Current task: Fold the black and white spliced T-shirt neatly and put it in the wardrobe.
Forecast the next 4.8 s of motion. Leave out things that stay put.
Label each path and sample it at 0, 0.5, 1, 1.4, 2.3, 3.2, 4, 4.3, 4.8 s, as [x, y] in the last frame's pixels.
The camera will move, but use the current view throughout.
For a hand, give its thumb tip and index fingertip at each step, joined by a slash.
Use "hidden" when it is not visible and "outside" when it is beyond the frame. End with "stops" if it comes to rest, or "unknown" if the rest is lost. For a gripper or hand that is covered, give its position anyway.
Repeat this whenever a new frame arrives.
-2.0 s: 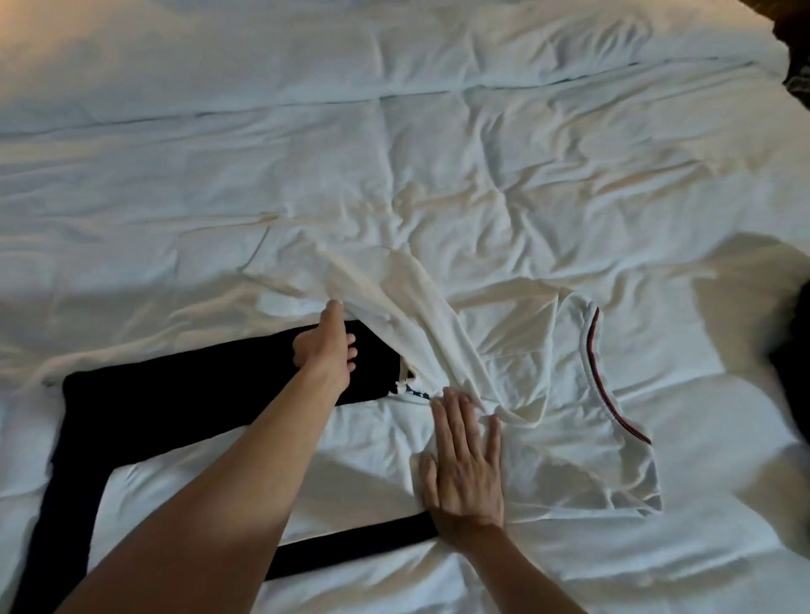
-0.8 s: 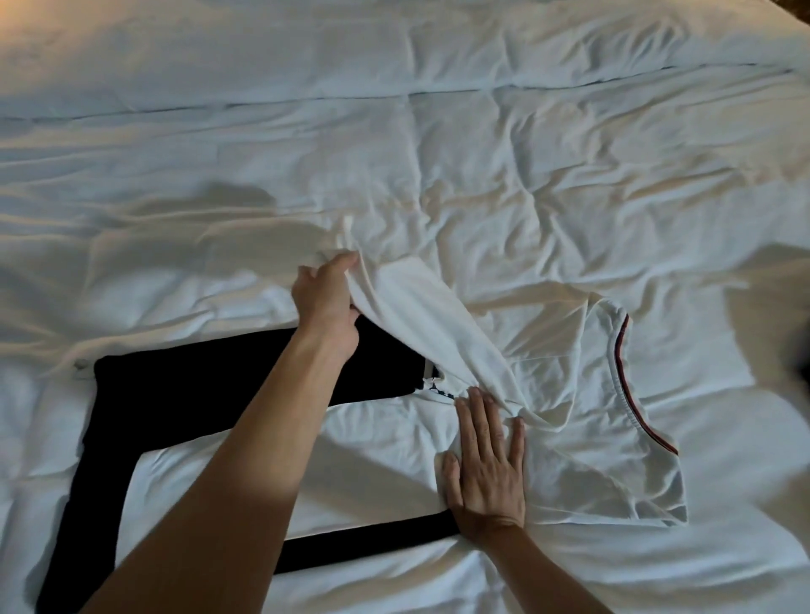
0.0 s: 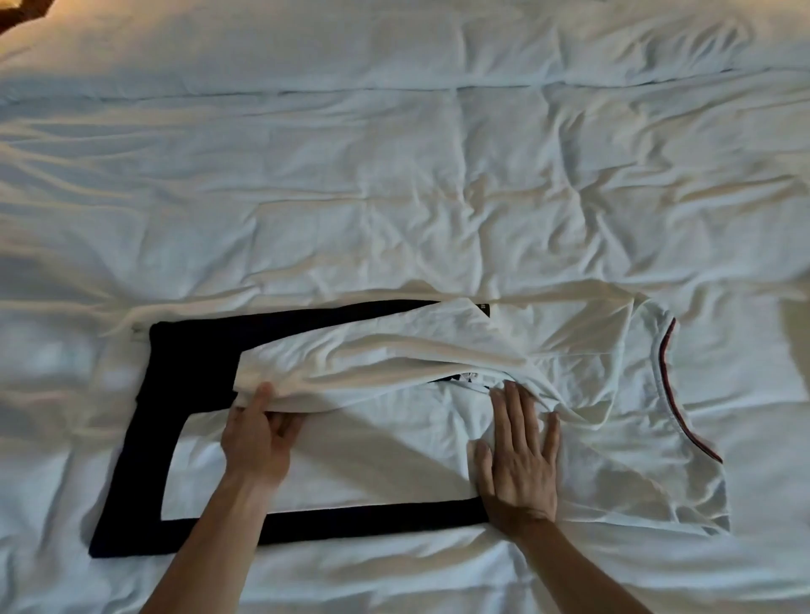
black and white spliced T-shirt: [418, 424] [407, 419] [411, 420] [410, 417] [408, 416] [488, 414] [484, 416] [500, 421] [576, 404]
left hand: [269, 381]/[264, 371] [290, 385]/[277, 368] [261, 392]/[260, 384] [213, 420]/[205, 402] [179, 352]/[196, 307] [312, 322]/[318, 303] [260, 357]/[302, 328] [291, 341]/[298, 335] [661, 315]/[658, 276]
right hand: [483, 446]/[498, 392] [543, 385]/[540, 359] [471, 424]/[492, 360] [380, 437]/[399, 386] outside/[147, 536] [338, 491]/[338, 515] [247, 512]/[296, 487] [331, 501]/[339, 525] [694, 490]/[675, 491]

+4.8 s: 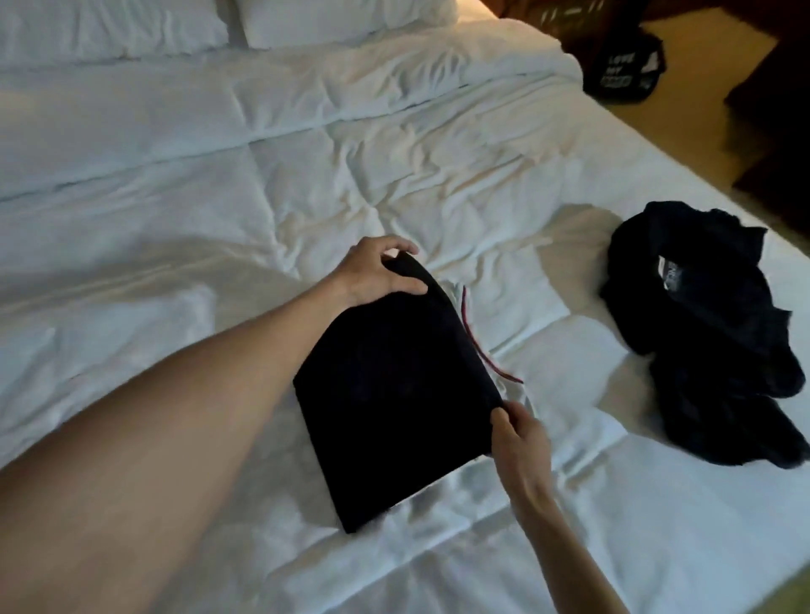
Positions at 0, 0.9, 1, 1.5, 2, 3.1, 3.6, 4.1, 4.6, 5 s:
black and white spliced T-shirt: [399, 386] [418, 386] [407, 391] [375, 516] [391, 514] [381, 455] [277, 559] [289, 543] [271, 549] [280, 556]
left hand: [424, 293]/[418, 263] [372, 317]/[353, 306] [354, 327]/[338, 322] [284, 556]/[270, 586] [433, 425]/[424, 380] [259, 436]/[269, 427] [129, 516]/[144, 526] [135, 499]/[144, 511] outside outside
right hand: [494, 416]/[481, 423] [405, 455]/[411, 459] [405, 464]/[409, 455] [493, 510]/[489, 539] [456, 536]/[472, 536] [330, 604]/[323, 574] [335, 489]/[359, 450] [359, 424]/[363, 427] [402, 499]/[412, 537] [421, 527]/[426, 512]

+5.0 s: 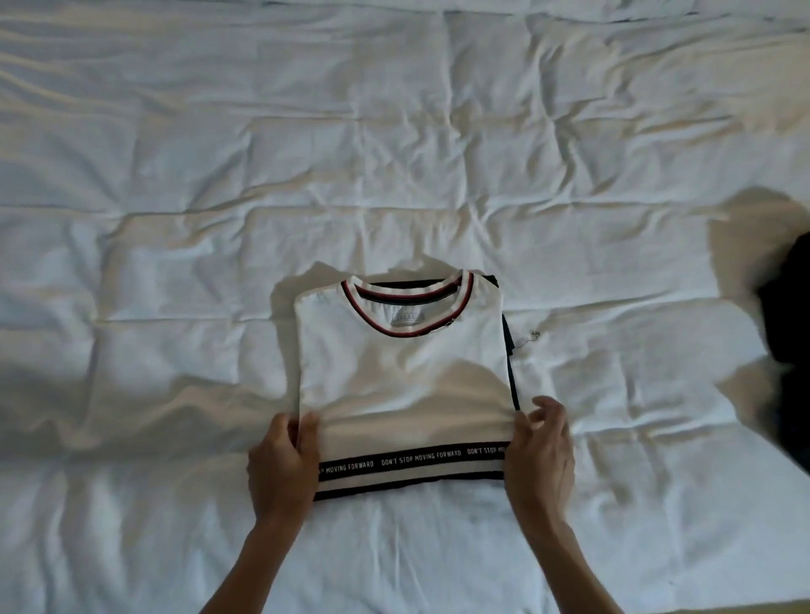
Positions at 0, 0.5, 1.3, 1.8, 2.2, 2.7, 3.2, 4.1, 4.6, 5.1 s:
left hand: [312, 411]/[305, 433] [341, 409]/[309, 377] [359, 358]/[308, 340] [340, 342]/[317, 342] [319, 319]/[306, 313] unknown
right hand: [527, 413]/[532, 405] [469, 390]/[495, 350] [463, 327]/[498, 328] [475, 345]/[486, 360] [501, 327]/[498, 339] unknown

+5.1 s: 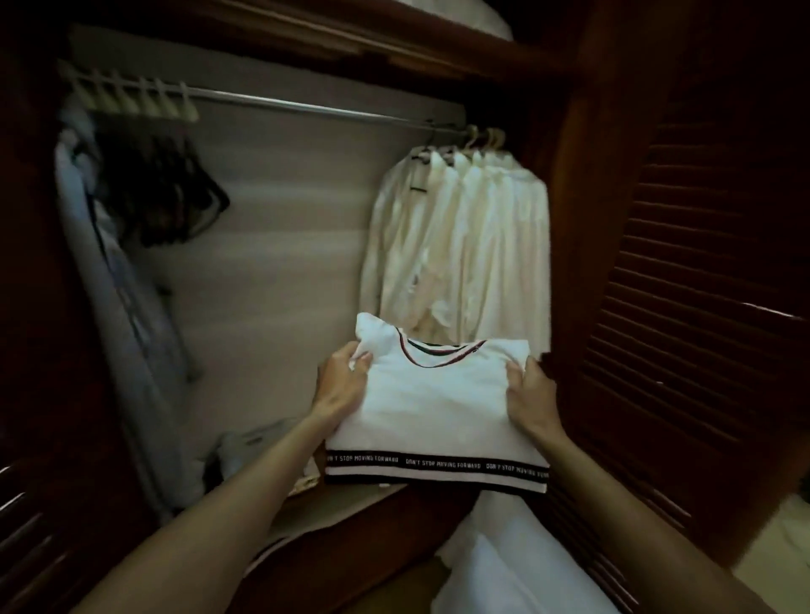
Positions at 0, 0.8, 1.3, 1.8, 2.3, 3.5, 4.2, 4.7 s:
black and white spliced T-shirt: [438, 411] [294, 402] [278, 432] [269, 442] [270, 446] [274, 426] hidden hidden
left hand: [367, 357]/[370, 367] [250, 395]/[247, 398] [241, 442]/[236, 447] [231, 466]/[230, 479] [233, 477]/[225, 486] [270, 394]/[257, 388] [362, 240]/[357, 245] [673, 272]/[667, 274]
right hand: [512, 366]/[512, 381] [330, 374]/[334, 389] [305, 415]/[301, 418] [301, 445]/[305, 449] [301, 445]/[314, 442] [296, 385]/[293, 386] [398, 244]/[397, 246] [775, 310]/[768, 327]

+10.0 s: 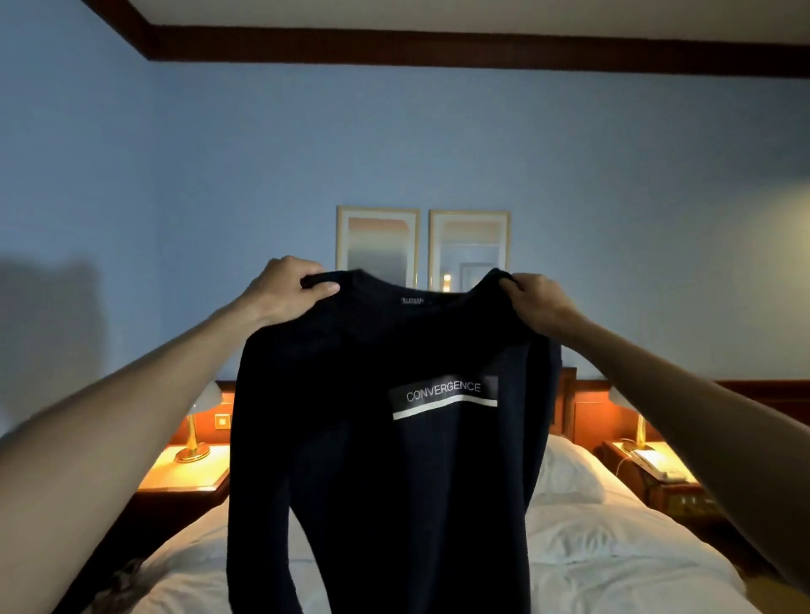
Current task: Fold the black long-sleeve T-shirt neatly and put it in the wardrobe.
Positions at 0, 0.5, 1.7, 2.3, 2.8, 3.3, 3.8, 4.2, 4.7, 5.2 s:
black long-sleeve T-shirt: [405, 449] [386, 482] [438, 504] [428, 593] [275, 541] outside outside outside outside outside
left hand: [335, 276]/[313, 293] [304, 289]/[306, 304] [342, 316]/[334, 343] [322, 420]/[318, 434] [174, 394]/[174, 408] [434, 573]/[427, 605] outside outside outside outside
right hand: [509, 275]/[507, 295] [492, 311]/[496, 321] [535, 322]/[527, 333] [505, 390]/[503, 399] [366, 371]/[361, 381] [468, 490]/[447, 490] outside outside outside outside

